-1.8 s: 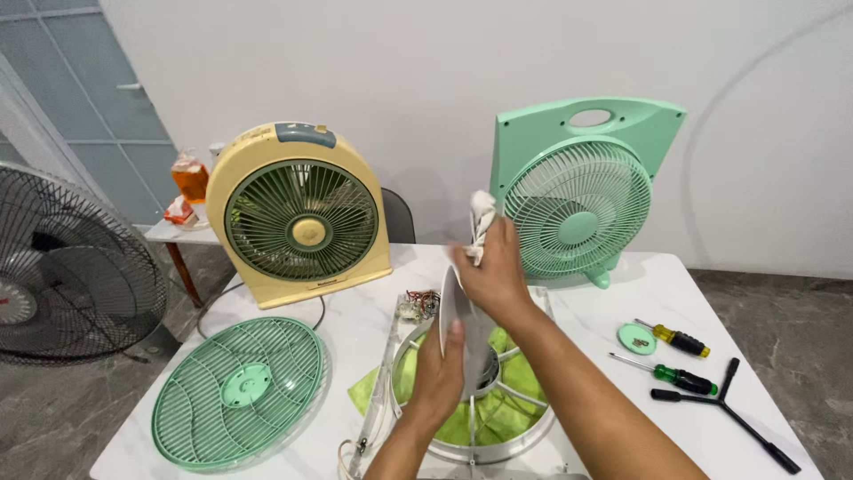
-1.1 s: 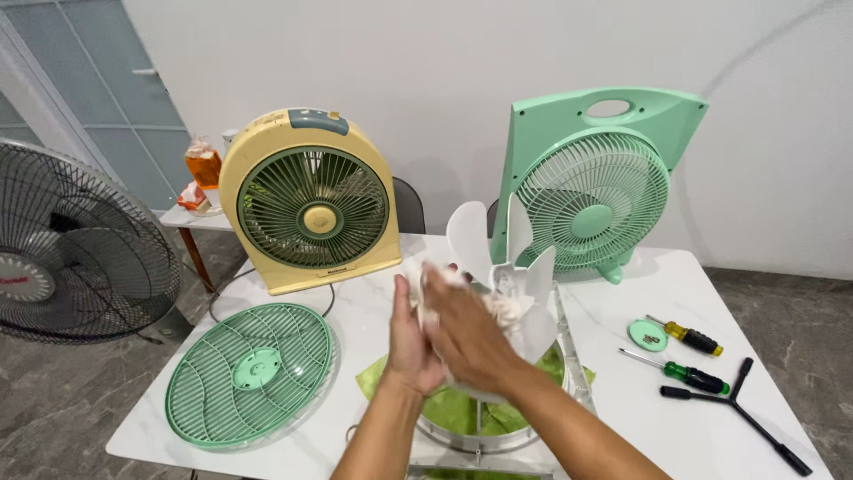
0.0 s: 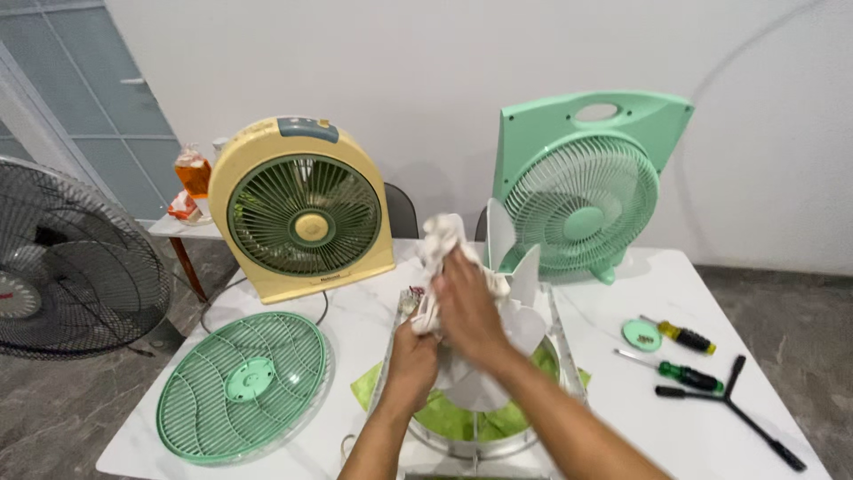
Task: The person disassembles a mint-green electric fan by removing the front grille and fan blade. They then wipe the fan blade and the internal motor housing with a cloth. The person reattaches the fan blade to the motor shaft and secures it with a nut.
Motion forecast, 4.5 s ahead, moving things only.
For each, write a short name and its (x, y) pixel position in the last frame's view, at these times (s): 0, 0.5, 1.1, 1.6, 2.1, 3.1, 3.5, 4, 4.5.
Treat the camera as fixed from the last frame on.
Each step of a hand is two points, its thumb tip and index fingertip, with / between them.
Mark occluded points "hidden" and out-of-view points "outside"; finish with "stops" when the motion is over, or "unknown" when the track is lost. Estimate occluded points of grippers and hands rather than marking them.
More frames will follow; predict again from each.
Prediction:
white plastic fan blade: (498, 300) (461, 288) (476, 288) (564, 289) (573, 286) (499, 262) (488, 271) (469, 267) (477, 272)
off-white cleaning cloth: (443, 260) (471, 308) (505, 254) (551, 320) (625, 409) stops
left hand: (440, 319)/(450, 298) (417, 302)/(428, 290) (444, 289)/(459, 275) (506, 285)/(518, 277) (518, 253)/(524, 248) (404, 254)/(387, 263) (415, 251)/(421, 255) (402, 240)/(414, 257) (400, 233)/(409, 258)
right hand: (442, 263)/(451, 233) (498, 287)/(484, 275) (500, 279)/(508, 249) (574, 334)/(566, 314) (639, 369)/(647, 324) (576, 238)/(570, 237) (567, 265)/(564, 269) (562, 265)/(553, 269) (565, 257)/(548, 264)

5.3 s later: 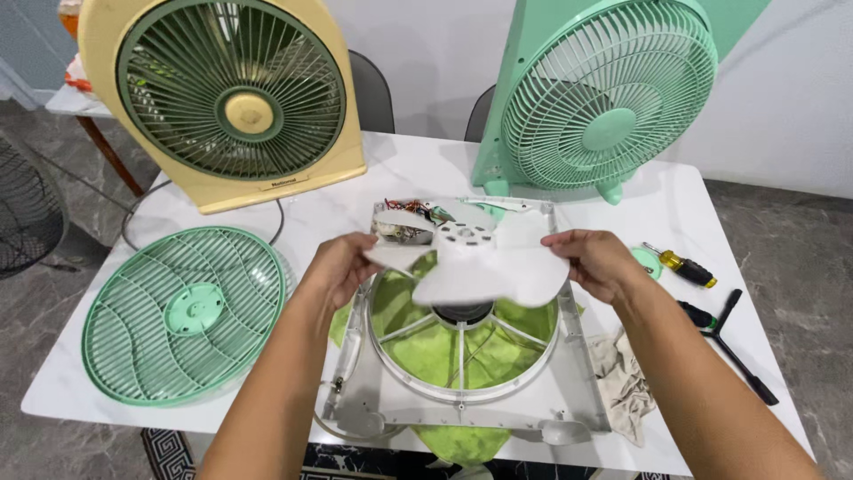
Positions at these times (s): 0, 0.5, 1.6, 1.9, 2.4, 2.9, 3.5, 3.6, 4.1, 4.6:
white plastic fan blade: (465, 251) (458, 269) (464, 276) (462, 273) (469, 285) (470, 282) (446, 286) stops
left hand: (368, 238)/(377, 240) (369, 288)/(373, 270) (380, 291)/(372, 277) (449, 291)/(432, 247) (464, 305)/(452, 261) (465, 302)/(453, 260) (597, 276)/(604, 258) (624, 278)/(631, 264) (643, 281)/(643, 270) (619, 262)/(620, 245)
right hand: (556, 246)/(545, 244) (545, 278)/(536, 273) (544, 278)/(542, 271) (469, 300)/(481, 252) (463, 311)/(478, 259) (462, 308)/(476, 256) (636, 267)/(634, 261) (661, 273)/(658, 268) (638, 279)/(641, 275) (626, 251)/(623, 244)

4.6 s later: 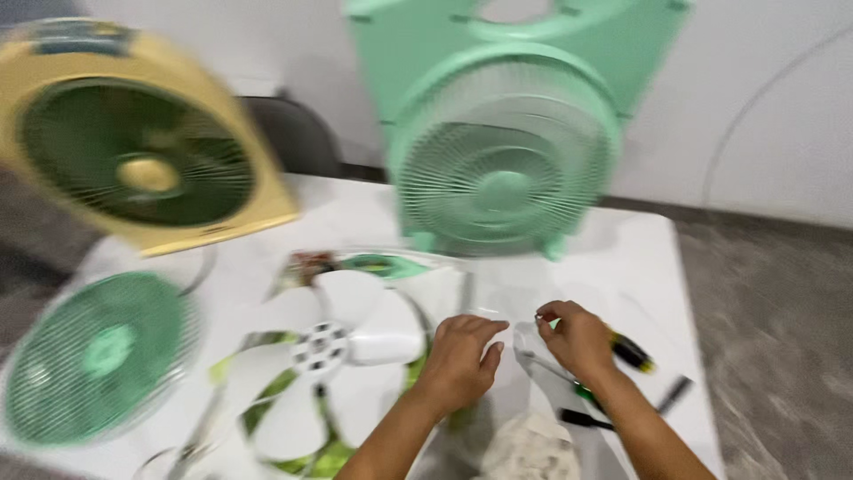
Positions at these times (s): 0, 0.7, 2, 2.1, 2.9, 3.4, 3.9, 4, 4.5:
small metal nut: (538, 316) (324, 339) hidden hidden (322, 346) stops
left hand: (494, 349)/(502, 326) (334, 372)/(312, 322) (330, 382)/(316, 331) (330, 382)/(316, 330) (328, 378)/(316, 330) stops
right hand: (539, 324)/(540, 315) (336, 339)/(328, 329) (318, 350)/(330, 342) (316, 348)/(334, 344) (331, 312)/(352, 337) (338, 311)/(351, 330) (339, 307)/(351, 332) (330, 334)/(341, 333) (325, 345)/(336, 339)

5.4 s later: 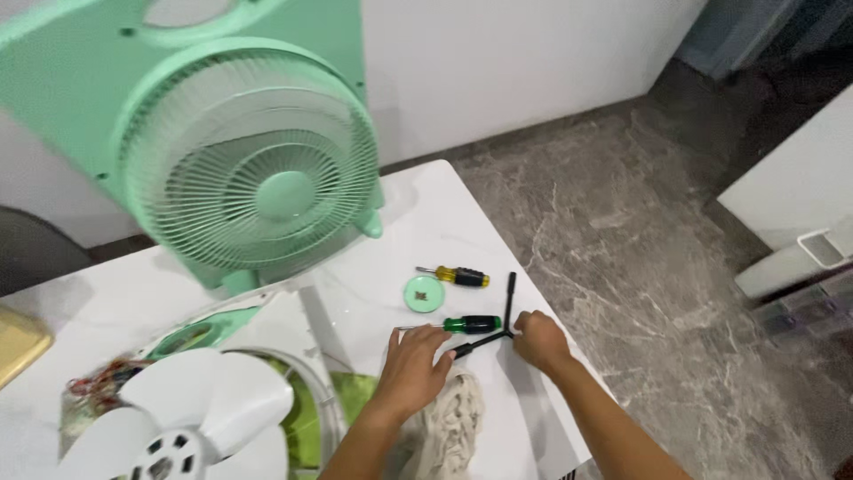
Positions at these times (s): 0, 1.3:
black Y-shaped socket wrench: (508, 332) outside
left hand: (449, 355)/(447, 335) (228, 362)/(247, 347)
right hand: (519, 335)/(518, 326) (183, 335)/(213, 309)

